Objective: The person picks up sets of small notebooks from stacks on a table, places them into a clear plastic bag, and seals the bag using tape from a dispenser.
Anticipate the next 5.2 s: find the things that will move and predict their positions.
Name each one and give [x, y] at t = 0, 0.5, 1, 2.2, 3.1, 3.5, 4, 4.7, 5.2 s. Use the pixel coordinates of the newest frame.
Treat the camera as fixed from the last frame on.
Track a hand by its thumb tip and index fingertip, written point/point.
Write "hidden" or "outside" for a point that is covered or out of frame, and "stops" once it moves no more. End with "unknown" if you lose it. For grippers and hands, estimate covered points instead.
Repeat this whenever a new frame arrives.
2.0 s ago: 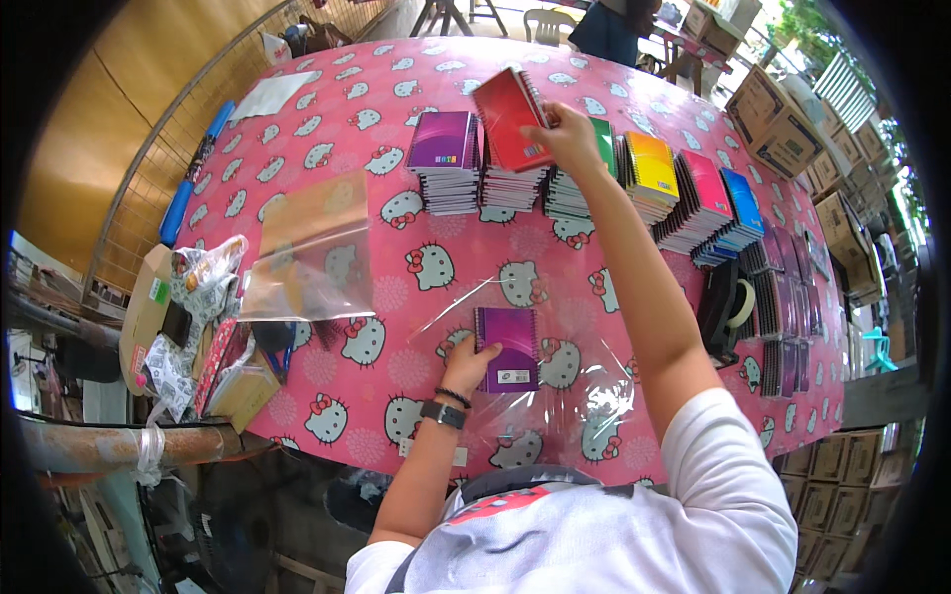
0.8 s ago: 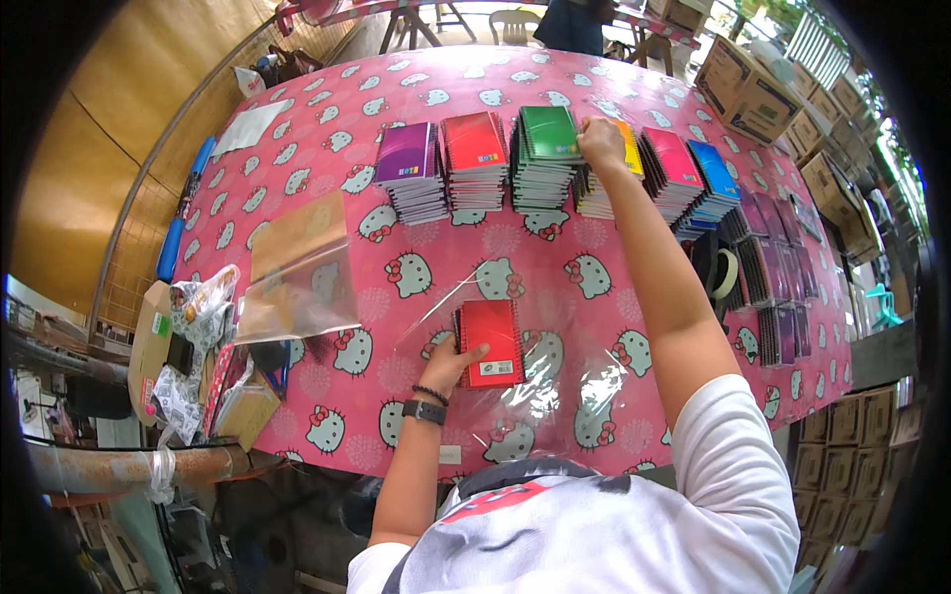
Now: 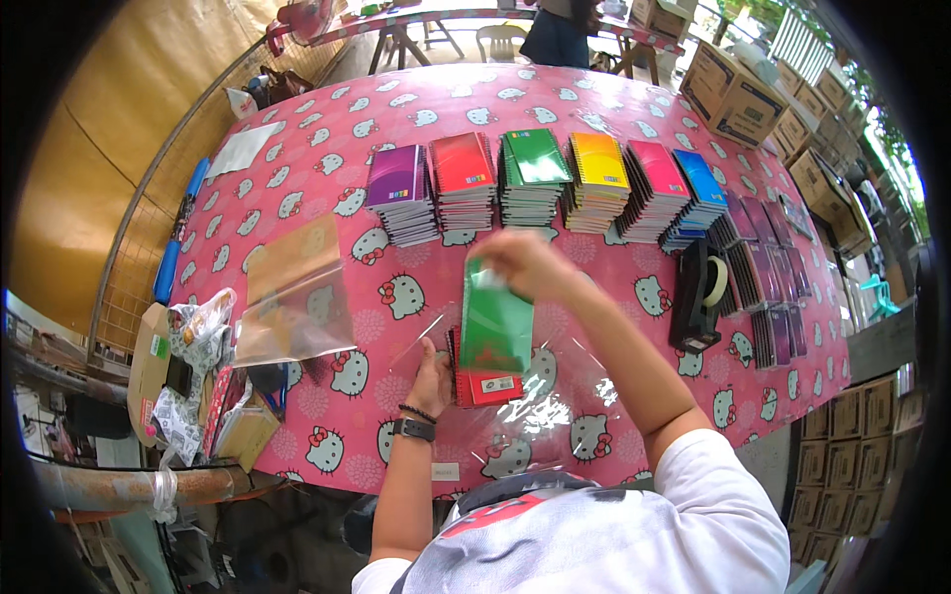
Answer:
bundle of small spiral notebooks: [484, 374] [484, 363] [471, 371] [479, 373] [474, 367] [471, 369] [489, 378] [473, 367] [497, 393]
red spiral notebooks: [492, 386] [511, 367] [507, 378] [510, 387] [498, 341] [496, 341] [496, 338] [497, 335] [509, 325]
green spiral notebooks: [496, 315] [481, 366] [447, 360] [473, 373] [452, 367] [448, 370] [476, 400] [440, 355] [473, 370]
yellow spiral notebooks: [599, 159] [602, 158] [478, 361] [537, 353] [479, 369] [478, 370] [512, 383] [514, 383] [538, 416]
pink spiral notebooks: [657, 168] [657, 168] [657, 168] [657, 168] [657, 168] [635, 160] [473, 348] [473, 365] [482, 354]
blue spiral notebooks: [698, 178] [698, 178] [698, 178] [698, 178] [698, 178] [698, 178] [698, 178] [685, 174] [502, 388]
left hand: [437, 340]/[474, 348] [477, 365]/[472, 352] [470, 373]/[466, 355] [446, 349]/[464, 351] [466, 365]/[460, 351] [467, 367]/[461, 353] [442, 342]/[471, 340] [461, 371]/[461, 354] [472, 365]/[487, 364]
right hand: [490, 272]/[474, 257] [602, 183]/[599, 169] [503, 272]/[498, 254] [514, 332]/[522, 318] [566, 223]/[573, 219] [637, 164]/[661, 163] [515, 342]/[500, 333] [702, 190]/[716, 200] [548, 355]/[535, 349]

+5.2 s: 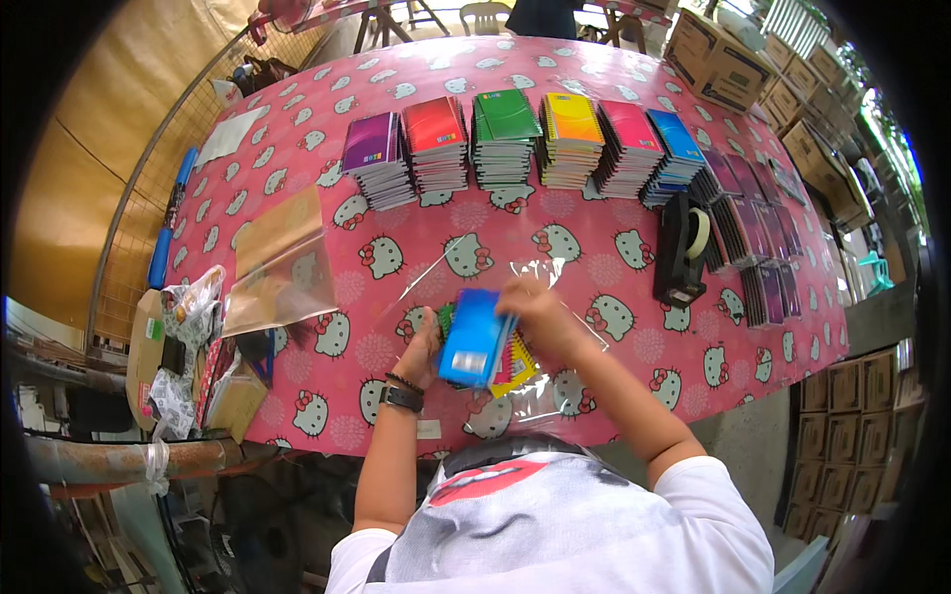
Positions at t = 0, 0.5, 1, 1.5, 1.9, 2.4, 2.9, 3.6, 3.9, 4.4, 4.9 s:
bundle of small spiral notebooks: [475, 349] [481, 335] [534, 321] [532, 326] [534, 334] [531, 319] [539, 329] [532, 340] [531, 343] [533, 355] [532, 334]
yellow spiral notebooks: [514, 367] [530, 329] hidden hidden hidden hidden hidden hidden hidden hidden hidden
left hand: [449, 320]/[466, 321] [465, 352]/[462, 319] [531, 361]/[506, 297] [527, 365]/[502, 298] [529, 370]/[508, 302] [527, 365]/[506, 287] [531, 369]/[505, 293] [527, 368]/[510, 323] [531, 377]/[509, 318] [531, 384]/[511, 323] [530, 366]/[509, 316]
right hand: [523, 307]/[509, 300] [552, 345]/[557, 313] [539, 362]/[573, 290] [582, 340]/[574, 322] [571, 336]/[568, 318] [564, 331]/[561, 319] [560, 368]/[574, 296] [540, 369]/[547, 316] [535, 375]/[545, 316] [544, 383]/[547, 321] [536, 367]/[545, 316]

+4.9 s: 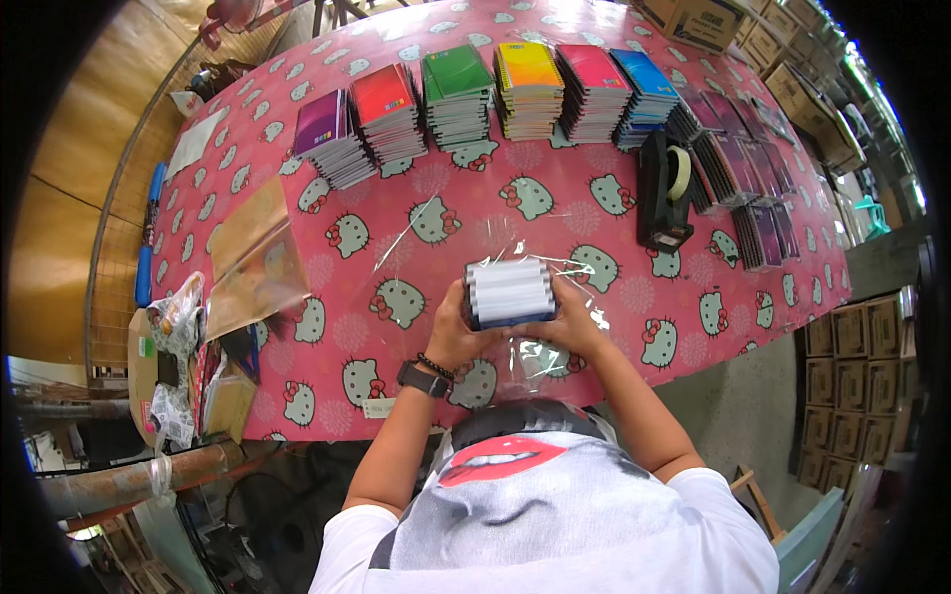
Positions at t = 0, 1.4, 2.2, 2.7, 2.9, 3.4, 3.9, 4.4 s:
clear plastic wrapping sheet: [487, 306] [486, 310] [489, 305] [489, 305] [489, 305] [476, 304] [501, 299] [506, 298]
left hand: [511, 329]/[484, 278] [506, 297]/[461, 263] [464, 291]/[462, 269] [466, 291]/[466, 271] [470, 290]/[468, 269] [425, 299]/[409, 281] [472, 312]/[465, 288] [472, 264]/[474, 239]
right hand: [518, 329]/[523, 274] [516, 352]/[501, 333] [519, 298]/[529, 271] [510, 302]/[529, 265] [507, 303]/[520, 257] [505, 300]/[515, 258] [489, 286]/[492, 284] [490, 272]/[501, 277]

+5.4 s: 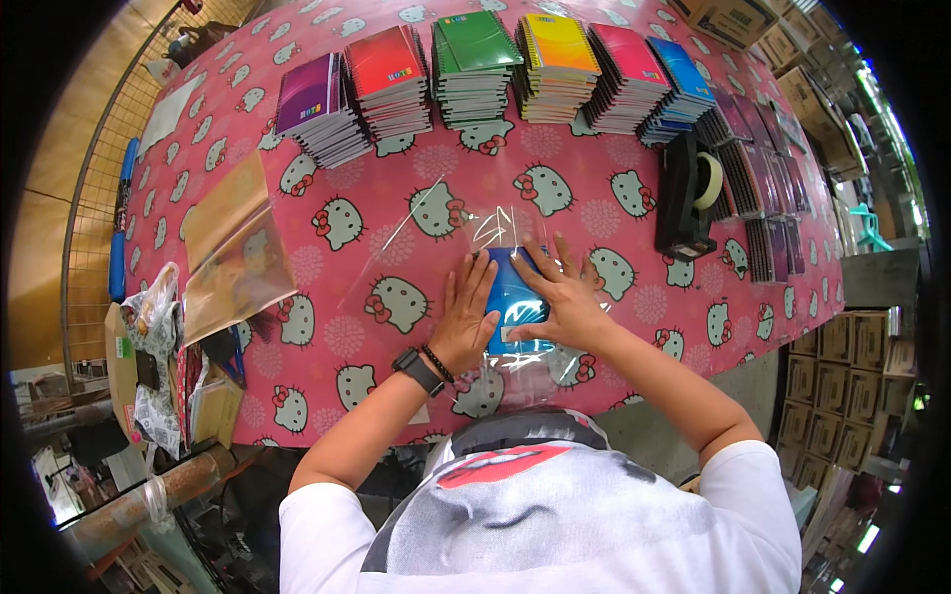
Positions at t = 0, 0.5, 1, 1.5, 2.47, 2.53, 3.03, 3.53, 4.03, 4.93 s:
bundle of small spiral notebooks: [516, 301] [507, 293] [515, 290] [518, 289] [518, 288] [520, 279] [530, 298] [530, 310] [540, 312] [523, 300]
clear plastic wrapping sheet: [519, 304] [512, 299] [522, 300] [524, 299] [521, 299] [523, 291] [536, 304] [535, 314] [546, 315] [530, 302]
left hand: [499, 314]/[494, 263] [520, 316]/[520, 260] [519, 316]/[518, 259] [520, 316]/[520, 259] [473, 332]/[467, 280] [483, 335]/[473, 277] [517, 347]/[487, 267] [507, 358]/[511, 302] [545, 361]/[532, 346] [490, 361]/[541, 321]
right hand: [514, 343]/[517, 256] [503, 348]/[524, 244] [708, 219]/[724, 212] [666, 258]/[678, 252] [568, 332]/[568, 267] [567, 333]/[572, 264] [572, 335]/[591, 271] [581, 355]/[544, 327] [579, 361]/[541, 335] [550, 274]/[538, 253]

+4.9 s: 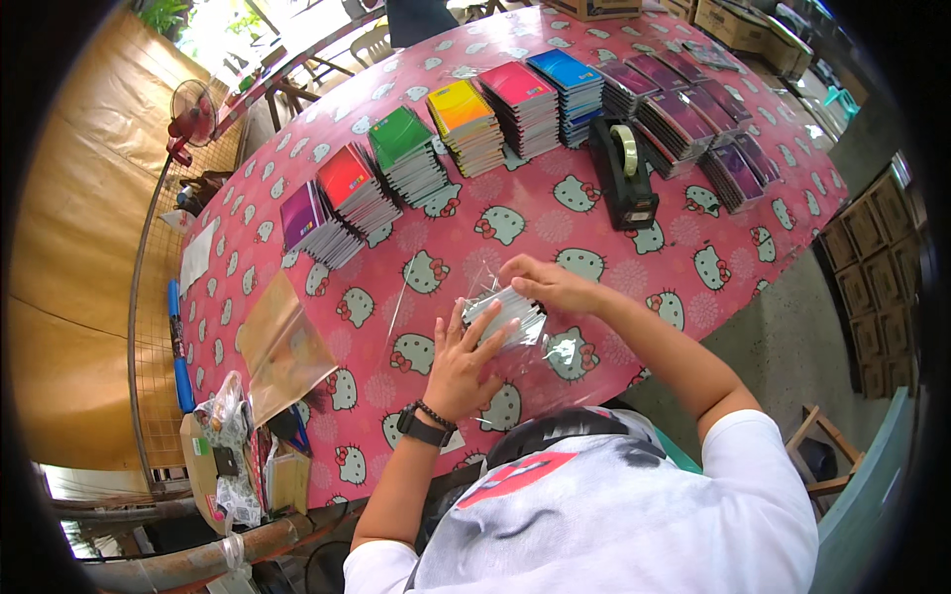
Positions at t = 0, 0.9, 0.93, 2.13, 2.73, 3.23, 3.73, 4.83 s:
bundle of small spiral notebooks: [504, 318] [504, 317] [504, 317] [499, 320] [495, 321] [496, 324] [503, 321] [525, 303]
clear plastic wrapping sheet: [504, 315] [504, 312] [504, 312] [499, 317] [495, 318] [496, 324] [503, 321] [526, 302]
left hand: [493, 376]/[516, 326] [489, 374]/[510, 324] [492, 375]/[512, 324] [509, 345]/[483, 295] [487, 324]/[464, 302] [531, 361]/[510, 318] [536, 362]/[515, 317] [537, 332]/[513, 258]
right hand: [512, 287]/[503, 276] [584, 229]/[581, 237] [570, 237]/[569, 246] [503, 316]/[499, 303] [503, 329]/[509, 308] [580, 200]/[582, 200] [648, 212]/[648, 216] [576, 267]/[580, 261]

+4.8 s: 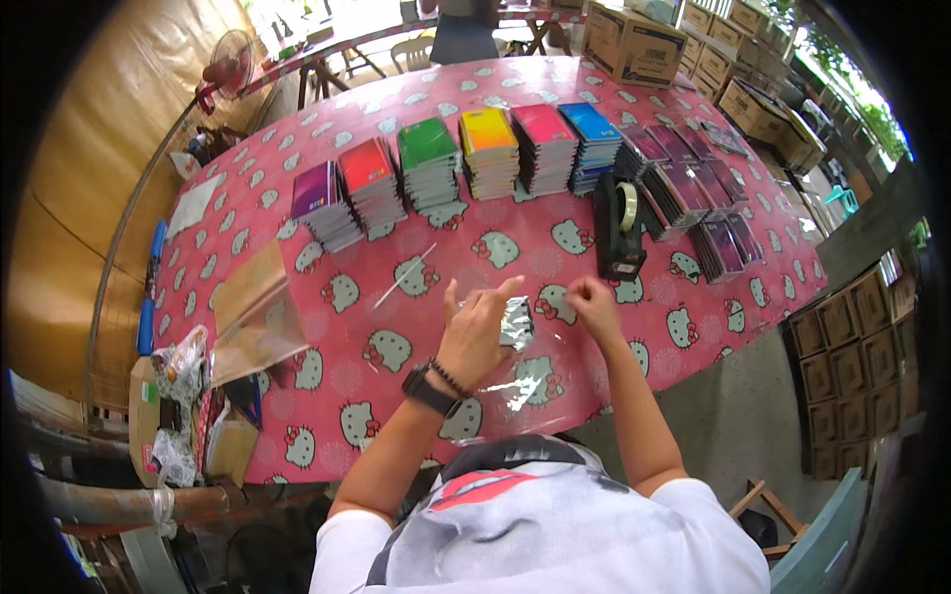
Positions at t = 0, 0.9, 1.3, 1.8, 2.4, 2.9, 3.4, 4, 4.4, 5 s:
bundle of small spiral notebooks: [507, 322] [485, 341] stops
clear plastic wrapping sheet: [508, 322] [485, 338] [483, 338] [485, 338] [483, 343] [489, 337] [484, 337] [486, 339] stops
left hand: [511, 353]/[506, 278] [447, 303]/[436, 272] [463, 308]/[472, 278] [412, 338]/[415, 322] [455, 391]/[493, 355] [458, 389]/[494, 355] [462, 398]/[495, 356] [480, 370]/[485, 348] [468, 328]/[457, 316] [473, 356]/[475, 314]
right hand: [556, 303]/[561, 299] [510, 306]/[512, 291] [516, 361]/[517, 354] [552, 367]/[527, 347] [524, 393]/[488, 370] [629, 236]/[632, 242] [541, 301]/[543, 305] [539, 323]/[549, 312] [494, 309]/[492, 293] [495, 360]/[481, 328]

